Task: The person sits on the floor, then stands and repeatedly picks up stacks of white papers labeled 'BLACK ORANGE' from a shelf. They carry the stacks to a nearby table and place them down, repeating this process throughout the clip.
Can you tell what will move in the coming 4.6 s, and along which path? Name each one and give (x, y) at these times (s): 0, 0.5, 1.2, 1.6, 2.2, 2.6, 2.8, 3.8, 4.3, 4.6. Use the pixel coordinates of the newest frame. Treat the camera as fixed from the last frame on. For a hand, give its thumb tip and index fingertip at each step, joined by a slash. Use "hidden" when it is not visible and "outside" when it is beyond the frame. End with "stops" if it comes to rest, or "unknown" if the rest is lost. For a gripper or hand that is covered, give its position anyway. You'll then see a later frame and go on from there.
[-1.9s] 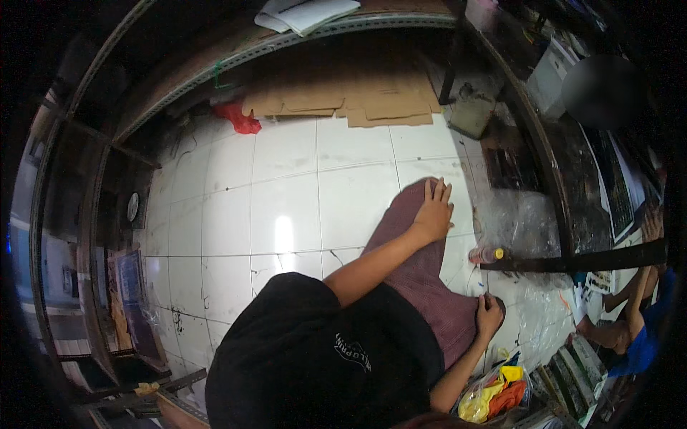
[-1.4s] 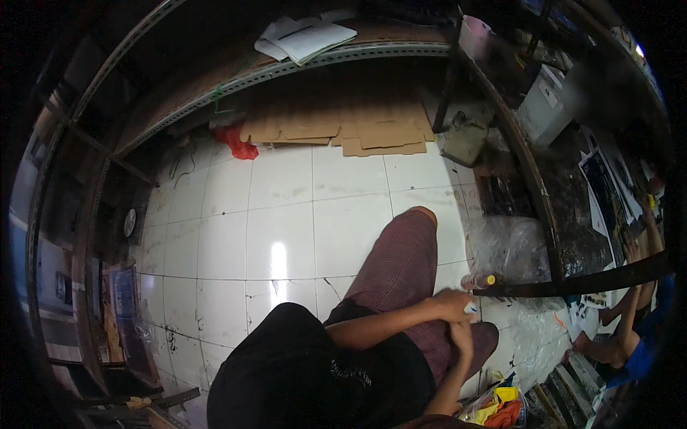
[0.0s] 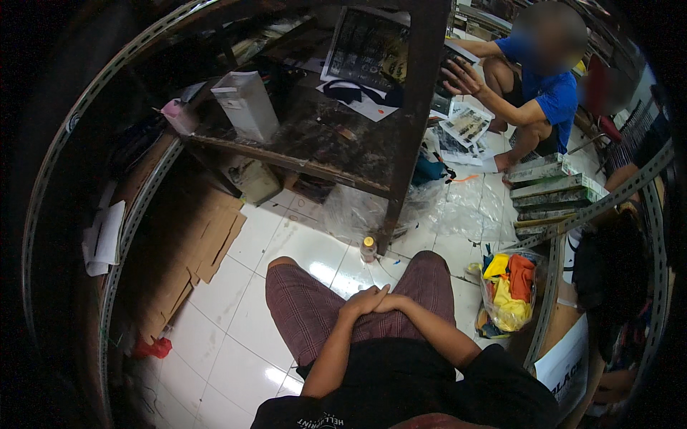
teal cloth: hidden hidden outside outside outside outside outside outside outside (189, 81)
left hand: (389, 287)/(375, 293) (388, 287)/(375, 293) (389, 287)/(383, 284) (404, 259)/(386, 277) (387, 291)/(373, 287) (434, 117)/(385, 77) (440, 87)/(428, 96) (425, 195)/(400, 191) (222, 423)/(225, 418) (148, 374)/(164, 373)
right hand: (365, 310)/(360, 304) (364, 308)/(359, 302) (362, 305)/(359, 301) (360, 304)/(357, 299) (365, 304)/(364, 296) (420, 316)/(418, 302) (422, 313)/(419, 306) outside/(468, 427) outside (229, 71)/(213, 66)

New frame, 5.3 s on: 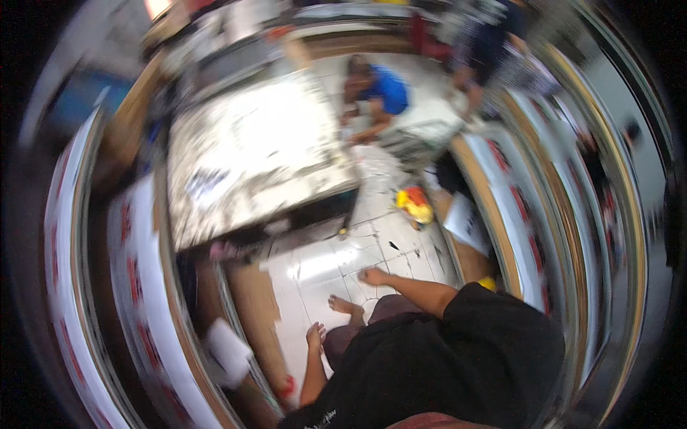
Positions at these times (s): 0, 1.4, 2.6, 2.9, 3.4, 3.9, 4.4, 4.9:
left hand: (316, 323)/(317, 322) (412, 328)/(410, 326) (376, 415)/(373, 412) outside unknown
right hand: (357, 278)/(362, 276) (427, 385)/(421, 385) (427, 309)/(425, 307) (422, 333)/(417, 329) (366, 383)/(365, 377) (349, 409)/(348, 408) (359, 390)/(356, 384) (338, 414)/(339, 409)

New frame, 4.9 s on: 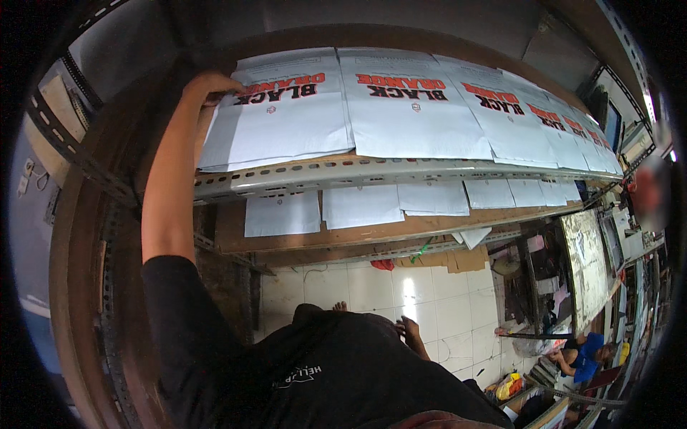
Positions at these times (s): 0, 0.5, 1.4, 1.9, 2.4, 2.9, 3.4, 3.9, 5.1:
stack of white BLACK ORANGE sheets: (281, 104) (276, 104) (267, 140) (280, 62) (410, 95) (394, 111) (392, 109) (406, 111) (508, 105)
left hand: (246, 93)/(232, 86) (230, 77)/(230, 83) (202, 103)/(207, 104) (189, 32)/(190, 19) (345, 46)/(344, 35) (341, 66)/(320, 73) (346, 63)/(337, 61) (334, 65)/(335, 61) (426, 28)/(421, 16)
right hand: (403, 316)/(400, 316) (369, 266)/(363, 259) (298, 183)/(282, 183) (302, 121)/(284, 118) (446, 126)/(430, 133) (485, 172)/(466, 162) (459, 185)/(444, 175) (452, 177)/(431, 169) (538, 138)/(538, 131)

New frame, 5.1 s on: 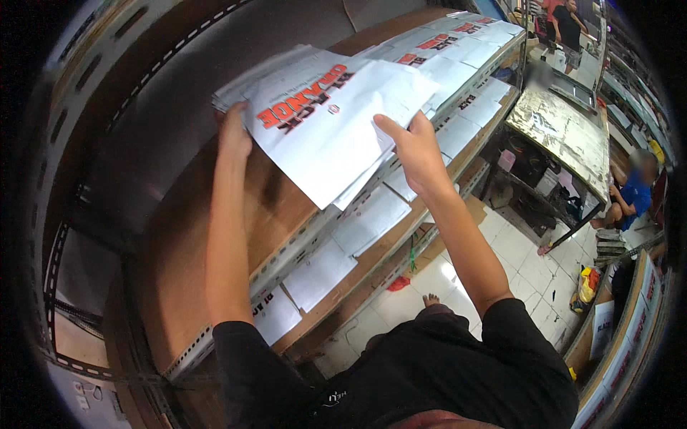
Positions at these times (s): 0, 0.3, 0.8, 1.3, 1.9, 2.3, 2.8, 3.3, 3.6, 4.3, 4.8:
stack of white BLACK ORANGE sheets: (327, 116) (353, 134) (351, 138) (352, 132) (351, 135) (381, 69) (397, 78) (400, 83) (399, 84) (437, 56) (433, 42)
left hand: (232, 113)/(224, 103) (267, 121)/(261, 129) (297, 109)/(283, 107) (290, 104)/(293, 100) (291, 113)/(292, 103) (315, 44)/(310, 43) (347, 63)/(340, 58) (348, 68)/(343, 70) (346, 63)/(345, 59) (376, 21)/(368, 13) (387, 25)/(380, 25)
right hand: (367, 123)/(369, 111) (398, 126)/(400, 129) (407, 145)/(416, 137) (408, 130)/(407, 131) (406, 124)/(407, 123) (440, 67)/(442, 66) (449, 59)/(448, 65) (457, 79)/(467, 91) (444, 88)/(448, 92) (491, 65)/(490, 64) (479, 44)/(475, 45)

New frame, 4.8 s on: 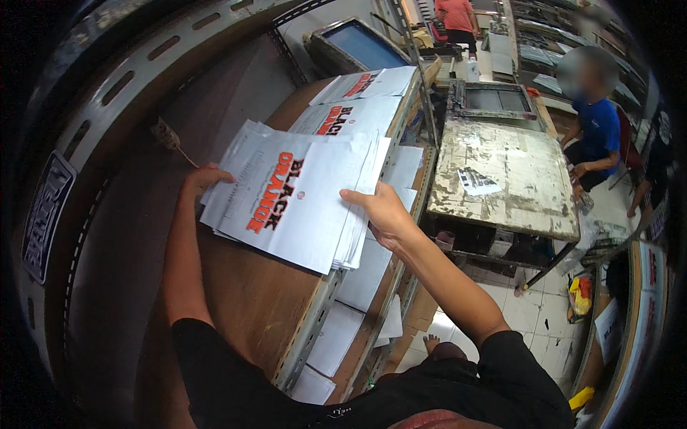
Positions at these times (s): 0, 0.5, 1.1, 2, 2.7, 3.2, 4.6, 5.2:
stack of white BLACK ORANGE sheets: (292, 195) (311, 207) (314, 209) (341, 135) (354, 132) (362, 107) (376, 89) (469, 121)
left hand: (236, 181)/(235, 176) (259, 195)/(252, 191) (246, 189)/(241, 168) (293, 140)/(286, 139) (294, 127)/(289, 118) (295, 91)/(282, 84) (330, 88)/(323, 91) (428, 88)/(419, 87)
right hand: (346, 191)/(346, 185) (359, 194)/(361, 189) (379, 205)/(374, 202) (390, 108)/(386, 113) (406, 125)/(403, 127) (421, 98)/(417, 100) (420, 74)/(416, 81) (514, 136)/(509, 138)

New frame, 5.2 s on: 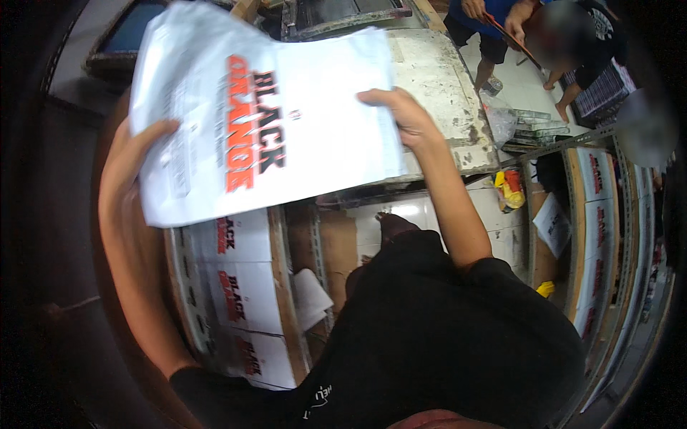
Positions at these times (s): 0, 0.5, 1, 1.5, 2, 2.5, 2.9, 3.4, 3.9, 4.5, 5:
stack of white BLACK ORANGE sheets: (263, 120) (414, 143) (413, 118) (415, 93) (418, 118) (419, 133) (410, 88) (416, 109) (418, 119) (423, 138) (423, 138)
left hand: (170, 126)/(168, 115) (375, 155)/(363, 151) (379, 145)/(367, 145) (384, 126)/(366, 126) (374, 135)/(364, 138) (375, 147)/(364, 148) (371, 124)/(346, 123) (366, 126)/(354, 126) (370, 138)/(348, 137) (419, 318)/(409, 316) (429, 374)/(422, 375)
right hand: (357, 97)/(351, 95) (458, 127)/(457, 126) (456, 108)/(460, 107) (455, 97)/(462, 92) (460, 99)/(460, 96) (448, 114)/(449, 112) (453, 88)/(455, 85) (453, 90)/(453, 91) (469, 93)/(480, 82) (383, 212)/(372, 195) (429, 344)/(417, 341)

